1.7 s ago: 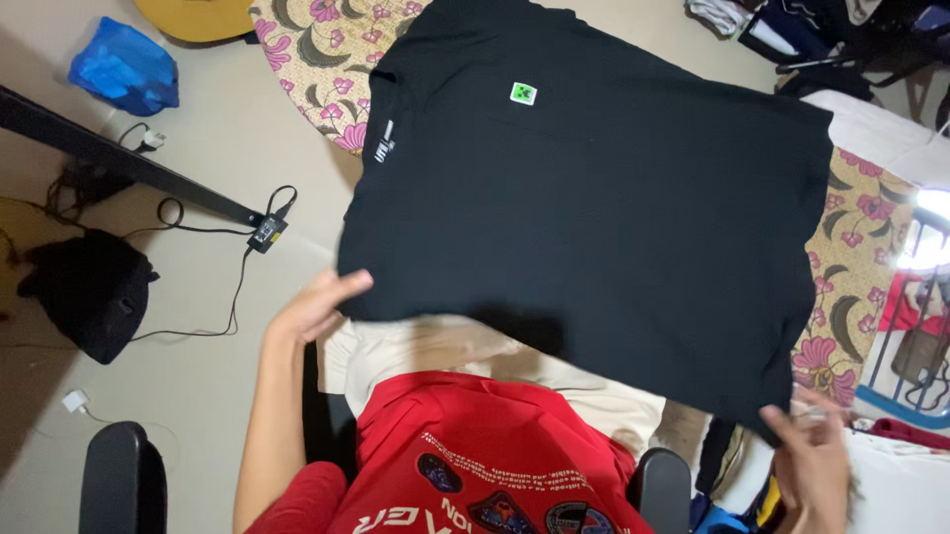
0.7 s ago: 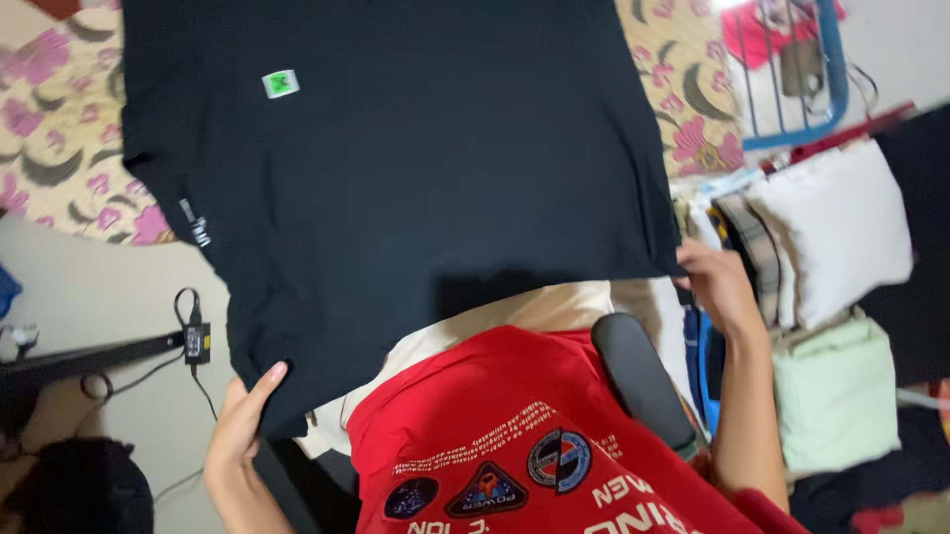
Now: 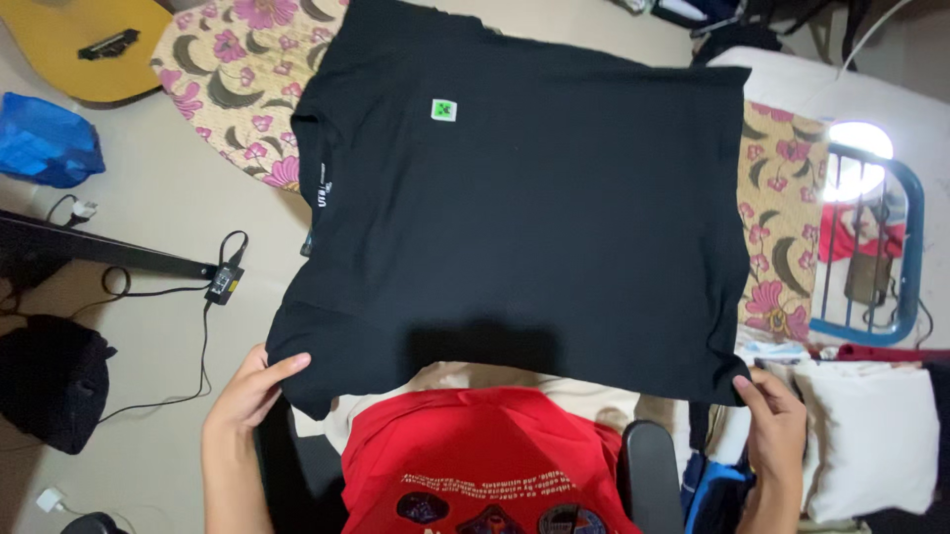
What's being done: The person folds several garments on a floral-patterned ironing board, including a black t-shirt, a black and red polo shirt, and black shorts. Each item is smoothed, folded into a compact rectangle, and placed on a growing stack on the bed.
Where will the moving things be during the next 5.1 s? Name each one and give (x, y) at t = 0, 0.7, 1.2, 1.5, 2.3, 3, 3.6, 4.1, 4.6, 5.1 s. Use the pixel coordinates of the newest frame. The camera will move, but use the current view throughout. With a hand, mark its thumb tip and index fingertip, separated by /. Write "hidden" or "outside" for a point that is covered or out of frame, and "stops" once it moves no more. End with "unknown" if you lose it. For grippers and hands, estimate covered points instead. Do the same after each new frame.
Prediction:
black t-shirt with green patch: (520, 215) (540, 142) (549, 138) (554, 141) (556, 160) (563, 146) (560, 152) (571, 164) (552, 161) (551, 151)
left hand: (306, 357)/(320, 346) (322, 79)/(327, 100) (353, 133)/(326, 137) (361, 138)/(322, 141) (401, 179)/(382, 162) (400, 179)/(380, 160) (367, 167)/(355, 170) (366, 160)/(345, 152) (376, 151)/(353, 151) (375, 181)/(362, 157)
right hand: (745, 381)/(746, 376) (761, 183)/(769, 173) (743, 190)/(768, 192) (760, 203)/(781, 206) (760, 261)/(792, 282) (807, 288)/(795, 288) (753, 154)/(763, 149) (432, 184)/(425, 160) (443, 177)/(461, 163) (428, 194)/(416, 176)

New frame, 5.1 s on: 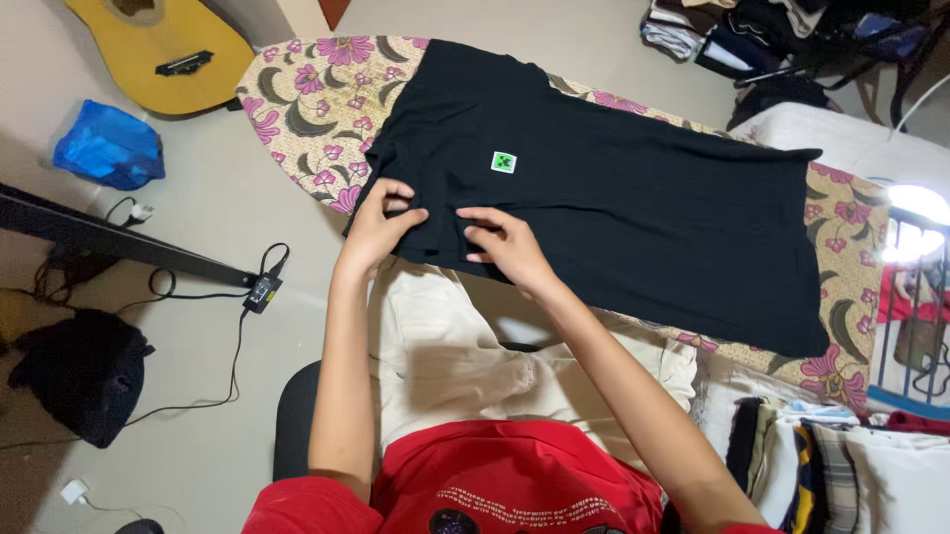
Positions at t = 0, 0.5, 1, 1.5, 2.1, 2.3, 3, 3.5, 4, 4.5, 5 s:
black t-shirt with green patch: (594, 200) (599, 198) (601, 198) (602, 199) (610, 198) (598, 195) (595, 209) (602, 235) (611, 270) (594, 263) (589, 238)
left hand: (421, 220)/(410, 197) (430, 195)/(435, 161) (422, 177)/(418, 149) (410, 186)/(409, 141) (410, 193)/(412, 153) (487, 158)/(503, 136) (452, 86)/(464, 58) (405, 185)/(423, 157) (472, 230)/(476, 217) (395, 178)/(399, 166) (388, 156)/(381, 160)
right hand: (472, 235)/(461, 217) (495, 253)/(486, 209) (509, 212)/(514, 182) (507, 215)/(520, 160) (540, 232)/(545, 187) (633, 190)/(629, 156) (796, 169)/(795, 146) (817, 273)/(819, 256) (528, 287)/(533, 219) (507, 205)/(500, 172) (516, 166)/(519, 170)

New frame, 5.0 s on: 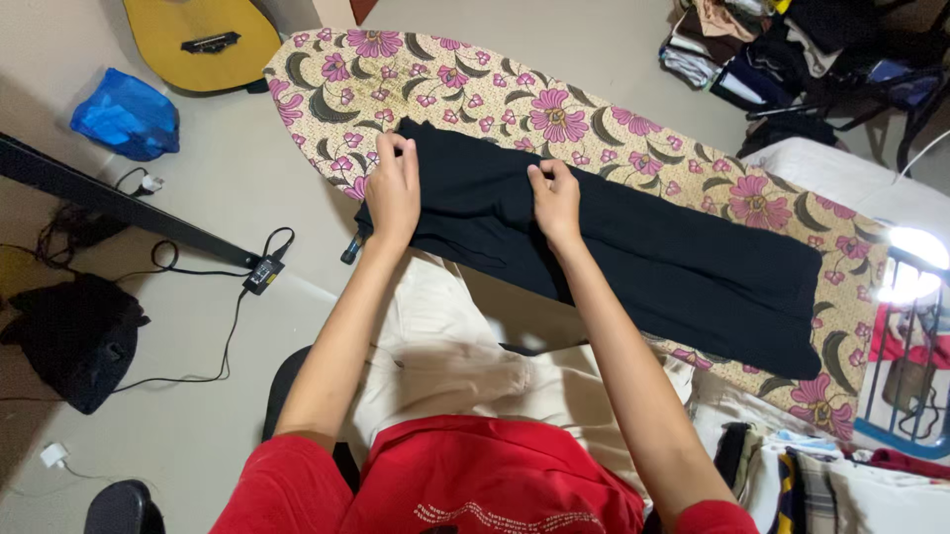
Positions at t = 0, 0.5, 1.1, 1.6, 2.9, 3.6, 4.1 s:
black t-shirt with green patch: (597, 245) (596, 246) (587, 242) (597, 248) (685, 273) (671, 259) (664, 260)
left hand: (408, 143)/(400, 146) (430, 167)/(424, 138) (474, 195)/(446, 139) (429, 182)/(366, 159) (578, 265)/(588, 213) (546, 225)/(507, 189) (542, 206)/(550, 218)
right hand: (531, 168)/(533, 172) (528, 178)/(540, 169) (708, 245)/(740, 220) (743, 271)/(786, 249) (565, 254)/(577, 211) (571, 300)/(620, 244) (537, 296)/(605, 234)

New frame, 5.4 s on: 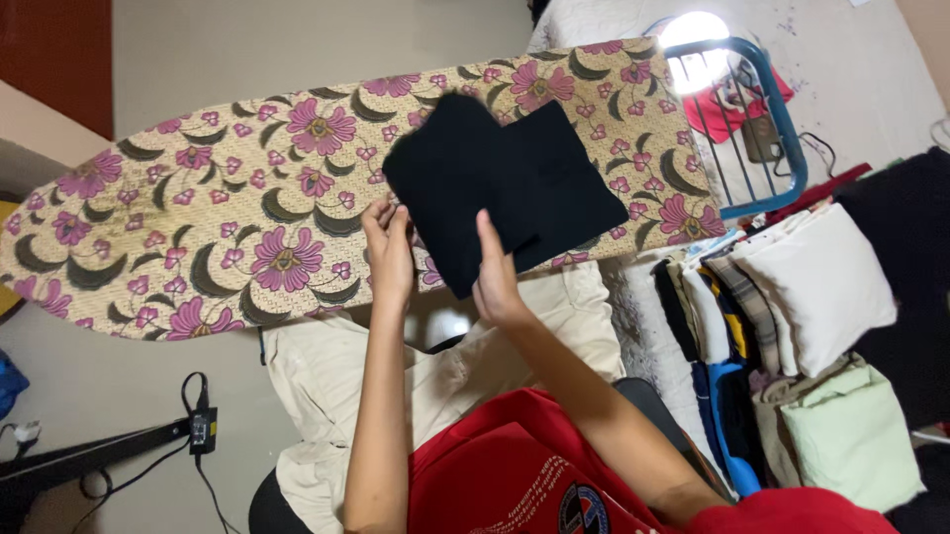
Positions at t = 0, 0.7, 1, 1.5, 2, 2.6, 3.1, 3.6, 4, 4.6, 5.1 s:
black t-shirt with green patch: (502, 185) (518, 184) (692, 181) (812, 345) outside (900, 308) (910, 288) (910, 288) (910, 288) (910, 288) hidden
black shirt with long red sleeves: hidden (926, 526) (926, 526) (926, 526) (926, 526) (926, 526) (946, 483) outside outside (703, 45) (416, 141)
left hand: (399, 211)/(386, 199) (539, 176)/(544, 167) (848, 203)/(858, 202) outside outside outside outside outside outside outside (264, 215)/(241, 221)
right hand: (488, 216)/(467, 204) (613, 247)/(621, 243) (875, 308)/(817, 248) outside outside outside (905, 486)/outside outside outside (947, 71)/outside (560, 123)/(558, 106)

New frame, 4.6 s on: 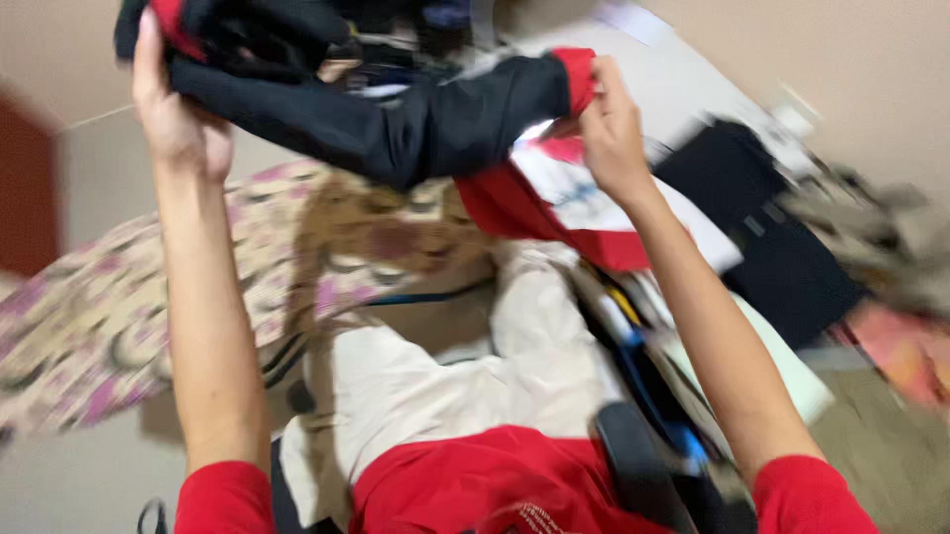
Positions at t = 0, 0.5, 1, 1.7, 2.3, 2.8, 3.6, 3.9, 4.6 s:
black shirt with long red sleeves: (386, 126) (270, 241) (269, 266) (193, 88) (278, 238) (218, 234) (307, 222) (335, 222) (337, 208)
left hand: (146, 28)/(186, 1) (131, 330)/(112, 341) (266, 339)/(259, 302) (72, 193)/outside (227, 359)/(220, 331) (237, 311)/(220, 275) (314, 326)/(351, 326) (232, 278)/(177, 267) (73, 168)/(9, 126)
right hand: (587, 106)/(573, 75) (384, 203)/(380, 190) (311, 243)/(267, 236) outside (393, 184)/(411, 186) (230, 291)/(221, 293) (415, 223)/(404, 191) (471, 199)/(425, 173) (370, 89)/(384, 64)

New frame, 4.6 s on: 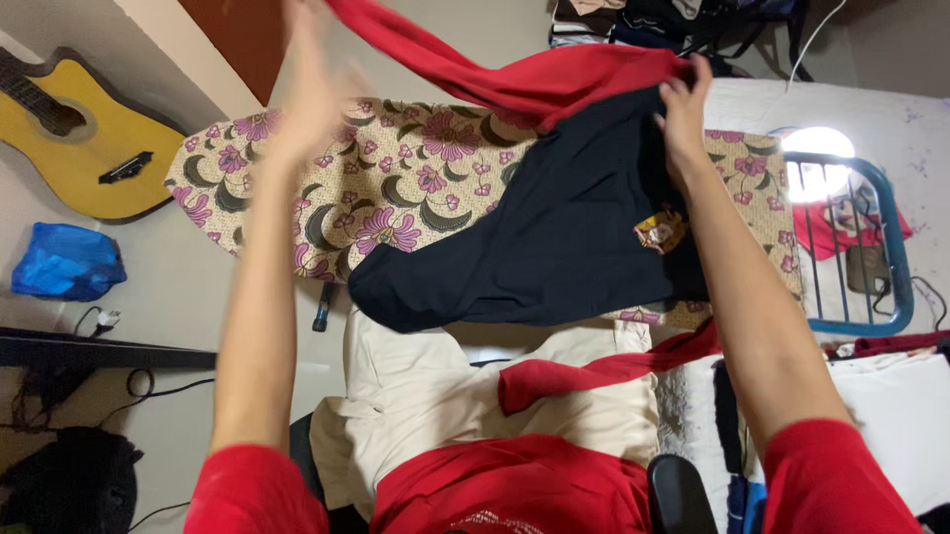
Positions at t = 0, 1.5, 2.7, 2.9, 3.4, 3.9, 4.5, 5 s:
black shirt with long red sleeves: (564, 215) (520, 211) (499, 206) (504, 212) (510, 198) (486, 200) (488, 194) (479, 229)
left hand: (357, 75)/(321, 3) (375, 308)/(356, 286) (328, 193)/(278, 176) (325, 197)/(301, 192) (301, 133)/(295, 130) (343, 201)/(312, 171) (341, 270)/(325, 264) (312, 333)/(308, 317)
right hand: (666, 90)/(693, 63) (730, 358)/(732, 323) (613, 117)/(638, 89) (621, 79)/(642, 78) (683, 37)/(677, 58) (661, 209)/(699, 170) (659, 334)/(687, 324) (708, 405)/(713, 403)

